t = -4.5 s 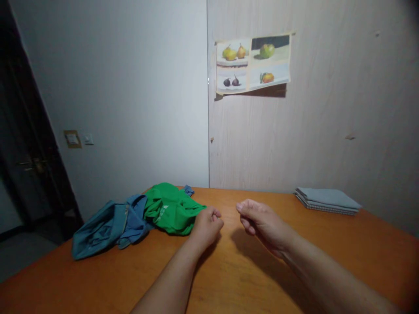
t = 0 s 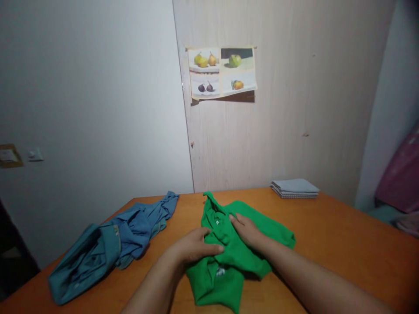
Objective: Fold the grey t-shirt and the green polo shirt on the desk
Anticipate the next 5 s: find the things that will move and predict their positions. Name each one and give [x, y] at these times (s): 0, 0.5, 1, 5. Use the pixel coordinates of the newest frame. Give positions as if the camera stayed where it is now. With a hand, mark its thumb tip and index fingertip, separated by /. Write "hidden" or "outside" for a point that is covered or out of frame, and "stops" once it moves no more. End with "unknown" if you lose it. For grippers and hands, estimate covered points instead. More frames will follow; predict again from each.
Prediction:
green polo shirt: [232, 249] [244, 236] [254, 239] [245, 242]
left hand: [223, 253]/[223, 244] [226, 233]/[224, 231] [239, 267]/[241, 248] [209, 225]/[206, 231]
right hand: [229, 216]/[229, 224] [271, 200]/[272, 212] [279, 205]/[280, 214] [281, 236]/[270, 230]

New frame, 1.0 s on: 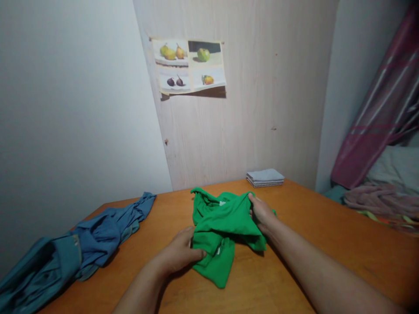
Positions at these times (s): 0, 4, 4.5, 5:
green polo shirt: [224, 229] [216, 233] [199, 221] [206, 235]
left hand: [207, 256]/[211, 239] [182, 222]/[179, 228] unknown
right hand: [248, 194]/[248, 203] [248, 222]/[239, 218] [278, 185]/[276, 184] [262, 188]/[261, 182]

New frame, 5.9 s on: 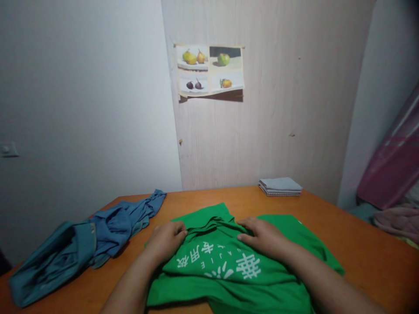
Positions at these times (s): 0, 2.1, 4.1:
left hand: [186, 232]/[183, 237] [175, 228]/[174, 235] [187, 234]/[182, 227]

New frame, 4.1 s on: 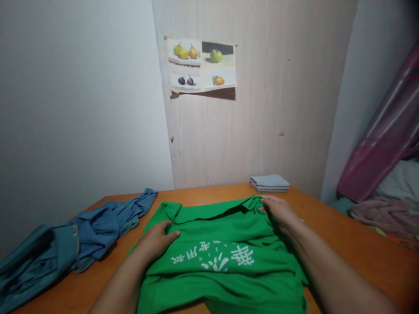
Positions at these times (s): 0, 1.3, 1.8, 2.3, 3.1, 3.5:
green polo shirt: [219, 256] [221, 252] [219, 251] [218, 245] [224, 248] [221, 243]
left hand: [179, 233]/[174, 226] [190, 236]/[186, 241] [174, 223]/[181, 220] unknown
right hand: [259, 201]/[256, 201] [255, 221]/[258, 220] [254, 220]/[258, 221] [254, 220]/[257, 219] [254, 220]/[257, 219] [253, 214]/[255, 210]

